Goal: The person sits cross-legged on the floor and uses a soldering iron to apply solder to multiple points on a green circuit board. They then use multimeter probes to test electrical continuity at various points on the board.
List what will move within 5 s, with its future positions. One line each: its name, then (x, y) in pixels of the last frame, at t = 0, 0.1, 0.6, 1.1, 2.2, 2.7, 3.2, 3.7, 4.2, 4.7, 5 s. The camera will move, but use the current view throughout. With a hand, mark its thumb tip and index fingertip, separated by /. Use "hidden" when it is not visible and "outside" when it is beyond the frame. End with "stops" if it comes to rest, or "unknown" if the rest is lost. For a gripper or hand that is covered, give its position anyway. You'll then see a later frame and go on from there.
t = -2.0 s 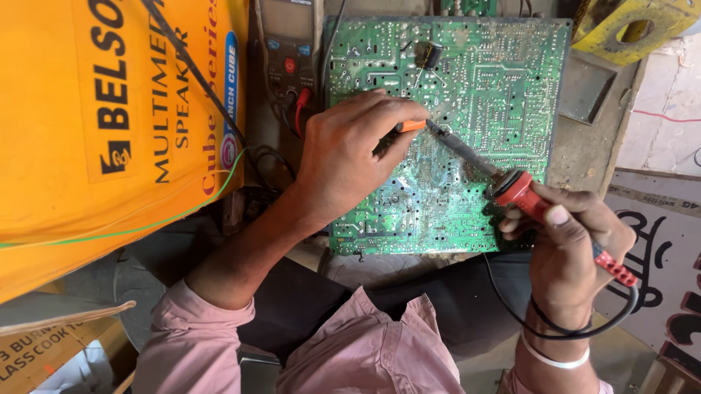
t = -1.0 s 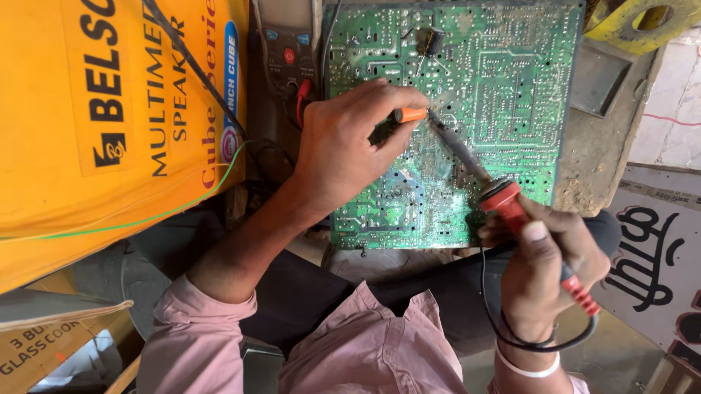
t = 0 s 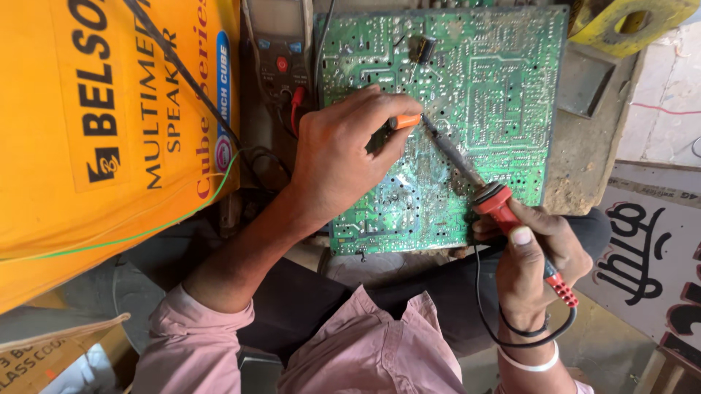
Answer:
red and black soldering iron: (493, 199) (493, 199) (465, 213) (447, 218) outside (697, 220) (671, 253) (573, 220) (516, 188) (509, 188) (517, 200)
small orange capacitor: (406, 120) (409, 119) (406, 120) (405, 120) (417, 107) (416, 105) (422, 111) (422, 115) (419, 118) (416, 119) (426, 113)
left hand: (413, 125)/(414, 105) (413, 125)/(414, 105) (413, 124)/(414, 104) (409, 125)/(409, 105) (417, 116)/(420, 92) (413, 116)/(418, 91) (419, 119)/(425, 94) (422, 122)/(428, 100) (421, 122)/(427, 100) (417, 125)/(423, 102) (419, 123)/(430, 98)
right hand: (524, 227)/(513, 207) (523, 229)/(513, 208) (484, 243)/(492, 222) (453, 245)/(467, 226) outside (695, 251)/(690, 243) outside/(677, 267) (616, 254)/(597, 242) (550, 206)/(536, 199) (543, 201)/(526, 193) (531, 223)/(525, 205)

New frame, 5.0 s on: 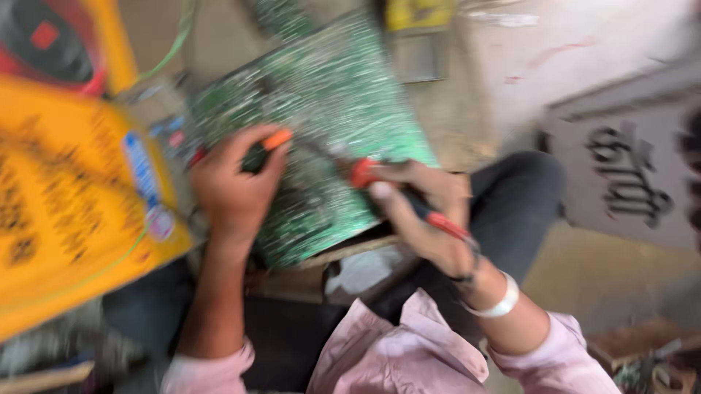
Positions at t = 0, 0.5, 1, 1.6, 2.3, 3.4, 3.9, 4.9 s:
red and black soldering iron: (363, 173) (370, 157) (350, 164) (352, 148) (383, 150) (383, 153) (381, 151) (367, 164)
small orange capacitor: (277, 139) (276, 122) (261, 130) (255, 126) (260, 136) (264, 143) (261, 139) (264, 146)
left hand: (280, 148)/(269, 128) (285, 130)/(274, 107) (266, 139)/(254, 117) (264, 135)/(248, 116) (271, 137)/(253, 122) (275, 147)/(253, 129) (272, 142)/(251, 126) (271, 148)/(251, 129)
right hand: (380, 186)/(374, 174) (389, 168)/(384, 159) (371, 175)/(364, 167) (373, 158)/(368, 148) (399, 151)/(402, 147) (403, 154)/(404, 151) (401, 149)/(404, 150) (394, 162)/(386, 155)

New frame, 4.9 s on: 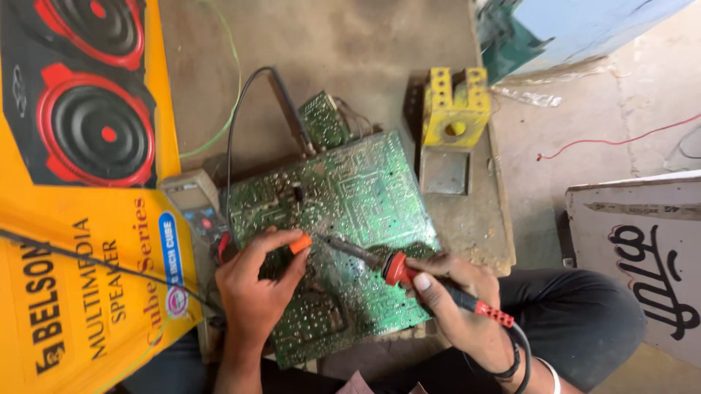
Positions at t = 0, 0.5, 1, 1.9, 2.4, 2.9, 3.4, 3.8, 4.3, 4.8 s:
red and black soldering iron: (395, 268) (401, 253) (402, 251) (404, 238) (398, 257) (399, 267) (373, 294) (392, 277) (370, 292) (358, 292)
right hand: (423, 273)/(415, 261) (426, 258)/(416, 249) (428, 255)/(418, 244) (418, 253)/(422, 236) (407, 270)/(419, 254) (405, 279)/(417, 265) (376, 313)/(389, 297) (394, 293)/(411, 275) (377, 321)/(379, 301) (370, 321)/(363, 309)

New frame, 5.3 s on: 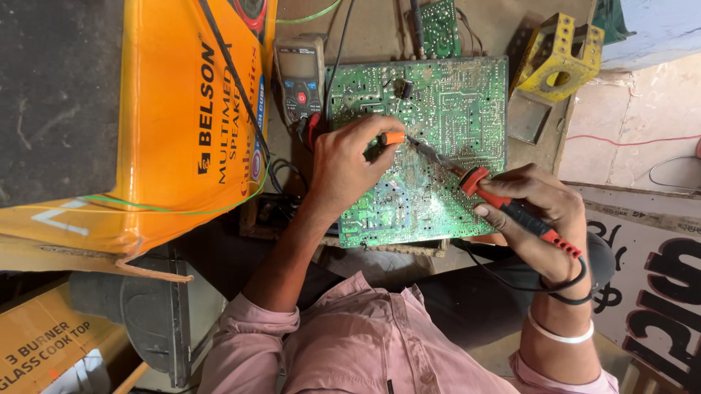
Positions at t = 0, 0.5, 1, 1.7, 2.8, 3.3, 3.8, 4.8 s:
red and black soldering iron: (474, 182) (453, 200) (446, 198) (464, 193) (464, 202) (448, 209) stops
right hand: (476, 210)/(485, 185) (451, 226)/(461, 213) (440, 221)/(448, 216) (470, 213)/(479, 198) (482, 216)/(481, 204) (459, 228)/(467, 213) (471, 223)/(472, 210) (462, 225)/(469, 213)

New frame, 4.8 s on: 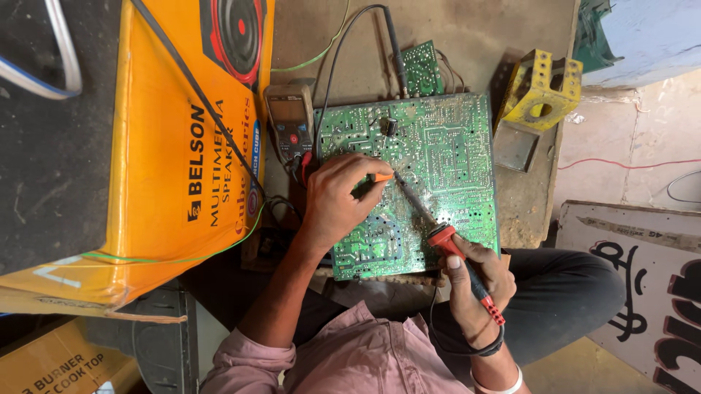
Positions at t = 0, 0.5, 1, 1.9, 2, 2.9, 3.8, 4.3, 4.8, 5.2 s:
red and black soldering iron: (441, 235) (442, 236) (448, 234) (468, 227) (465, 226) (459, 224) (453, 234) (457, 232) stops
right hand: (452, 253)/(459, 241) (453, 253)/(459, 241) (463, 250)/(463, 237) (494, 241)/(482, 229) (492, 241)/(481, 228) (482, 239)/(472, 224) (469, 249)/(469, 236) (475, 247)/(471, 233) stops

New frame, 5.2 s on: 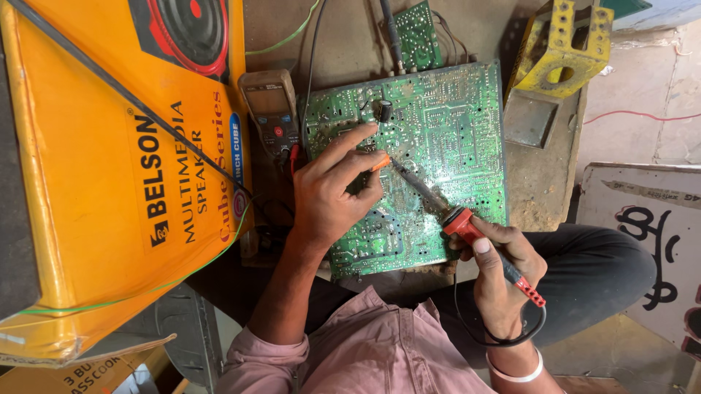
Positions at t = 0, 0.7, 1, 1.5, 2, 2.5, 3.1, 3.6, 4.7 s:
red and black soldering iron: (458, 221) (446, 233) (444, 231) (459, 217) (457, 218) (451, 218) (452, 214) (461, 207) outside
right hand: (479, 236)/(473, 223) (456, 255)/(467, 236) (455, 253)/(465, 235) (482, 233)/(475, 220) (478, 235)/(473, 222) (463, 239)/(467, 219) (468, 235)/(467, 216) (483, 226)/(477, 208) outside/(666, 386)

